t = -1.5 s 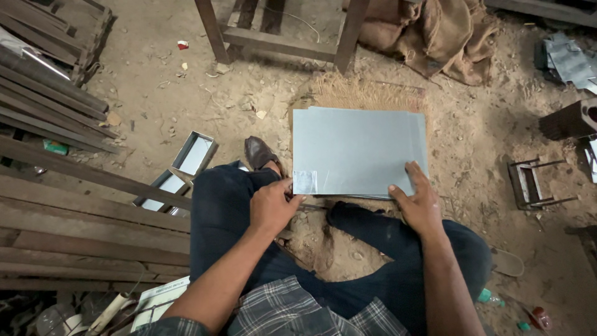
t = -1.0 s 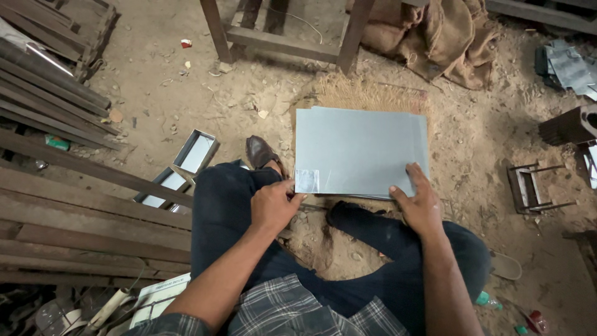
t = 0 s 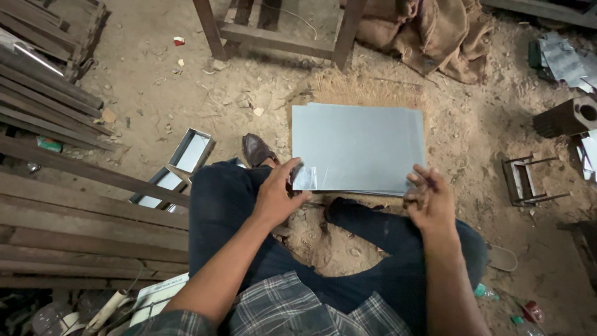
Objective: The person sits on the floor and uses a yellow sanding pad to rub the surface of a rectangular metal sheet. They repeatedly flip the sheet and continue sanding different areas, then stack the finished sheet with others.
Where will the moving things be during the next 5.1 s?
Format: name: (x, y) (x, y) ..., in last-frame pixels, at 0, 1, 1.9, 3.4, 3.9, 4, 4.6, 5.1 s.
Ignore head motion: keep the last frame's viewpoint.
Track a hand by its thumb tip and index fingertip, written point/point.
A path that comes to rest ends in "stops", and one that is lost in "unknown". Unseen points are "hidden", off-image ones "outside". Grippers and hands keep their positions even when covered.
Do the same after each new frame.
round yellow sanding pad: (412, 193) (411, 194) (409, 193) (345, 192) (316, 173) (315, 171) (321, 194) (318, 172)
left hand: (308, 194)/(298, 156) (307, 193)/(299, 164) (307, 194)/(295, 156) (307, 179)/(302, 181) stops
right hand: (432, 170)/(417, 167) (427, 172)/(412, 168) (423, 172)/(409, 167) (344, 193)/(352, 175) (313, 177)/(318, 159) (312, 175)/(317, 159) (319, 198)/(323, 183) (317, 167)/(321, 158)

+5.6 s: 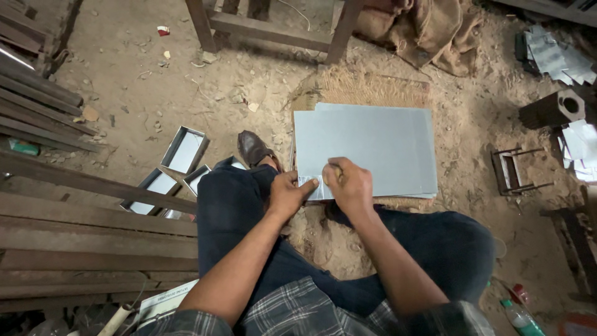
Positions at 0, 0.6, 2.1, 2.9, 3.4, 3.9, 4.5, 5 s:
round yellow sanding pad: (330, 174) (331, 178) (307, 171) (323, 172) (306, 172) (294, 174) (332, 171) (339, 188)
right hand: (329, 168)/(332, 161) (328, 175)/(333, 167) (307, 174)/(306, 169) (319, 175)/(314, 172) (307, 177)/(303, 171) (302, 177)/(296, 170) (330, 174)/(333, 158) (335, 192)/(339, 178)

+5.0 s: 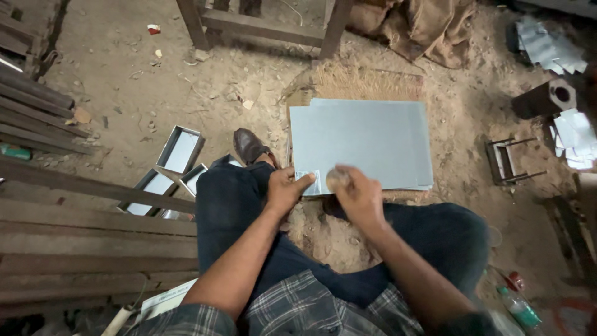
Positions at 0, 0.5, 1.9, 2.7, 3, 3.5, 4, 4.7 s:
large grey metal sheet: (359, 147) (359, 147) (367, 150) (364, 138) (357, 141) (355, 138) (350, 137) (352, 144)
small shiny metal square: (309, 183) (309, 184) (311, 183) (316, 194) (287, 165) (283, 168) (294, 175) (302, 175)
round yellow sanding pad: (337, 179) (329, 207) (345, 216) (400, 191) (381, 217) (383, 209) (384, 208) (393, 206)
left hand: (313, 176)/(311, 173) (315, 177)/(311, 177) (312, 177)/(311, 179) (314, 190)/(317, 194) (285, 164)/(285, 159) (285, 165)/(287, 168) (304, 178)/(295, 181) (300, 176)/(296, 179)
right hand: (333, 184)/(337, 169) (330, 208)/(330, 189) (343, 213)/(341, 203) (409, 185)/(410, 165) (386, 204)/(377, 202) (391, 198)/(382, 193) (392, 195)/(389, 185) (402, 194)/(397, 182)

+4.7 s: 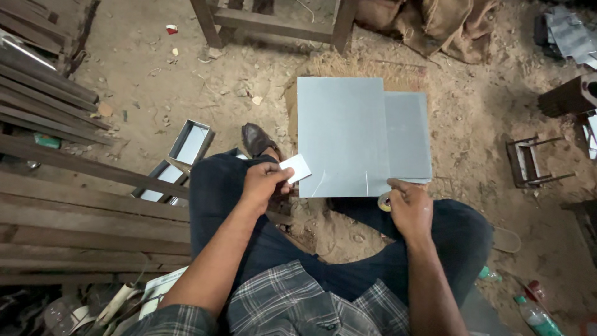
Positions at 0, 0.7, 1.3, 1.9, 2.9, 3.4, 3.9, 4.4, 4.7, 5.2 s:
small shiny metal square: (295, 169) (308, 182) (307, 180) (308, 180) (307, 180) (305, 181) (305, 181) (306, 181) (307, 181) (301, 182)
round yellow sanding pad: (386, 203) (386, 204) (384, 202) (384, 201) (383, 202) (383, 201) (388, 191) (387, 190) (386, 190) (382, 190)
left hand: (292, 170)/(288, 173) (303, 181)/(297, 184) (302, 179)/(298, 178) (305, 179)/(297, 174) (308, 194)/(293, 189) (297, 194)/(291, 193) (288, 193)/(287, 190) (308, 199)/(297, 163) (307, 197)/(298, 167) (296, 175)/(294, 172)

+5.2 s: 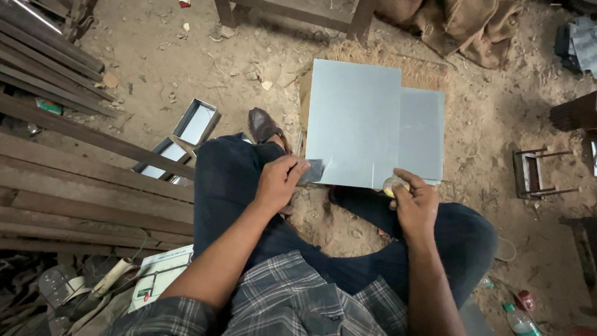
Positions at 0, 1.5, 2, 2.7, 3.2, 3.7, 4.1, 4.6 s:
left hand: (308, 163)/(306, 159) (315, 185)/(308, 158) (315, 185)/(307, 162) (315, 188)/(313, 160) (323, 195)/(325, 156) (323, 192)/(318, 151) (320, 188)/(311, 160) (312, 188)/(307, 156)

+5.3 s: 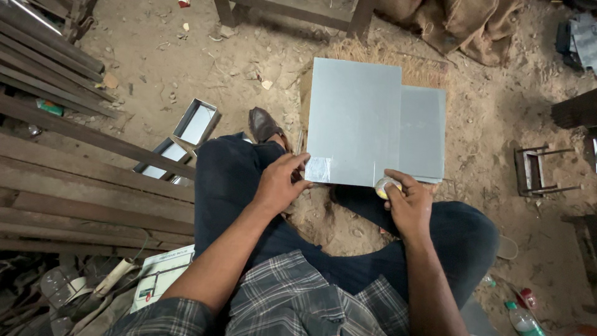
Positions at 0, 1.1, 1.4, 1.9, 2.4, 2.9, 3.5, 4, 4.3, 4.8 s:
round yellow sanding pad: (386, 188) (387, 187) (387, 186) (386, 186) (387, 185) (365, 179) (337, 156) (329, 155) (331, 169) (343, 177)
left hand: (309, 183)/(308, 154) (313, 180)/(304, 166) (311, 180)/(305, 169) (310, 178)/(304, 172) (299, 182)/(296, 179) (318, 163)/(303, 146) (318, 167)/(302, 140) stops
right hand: (389, 185)/(387, 172) (388, 183)/(386, 171) (388, 183)/(386, 170) (388, 183)/(386, 171) (389, 183)/(387, 170) (362, 186)/(374, 167) (334, 160)/(341, 143) (326, 162)/(332, 142) (331, 170)/(335, 156) (338, 186)/(345, 167)

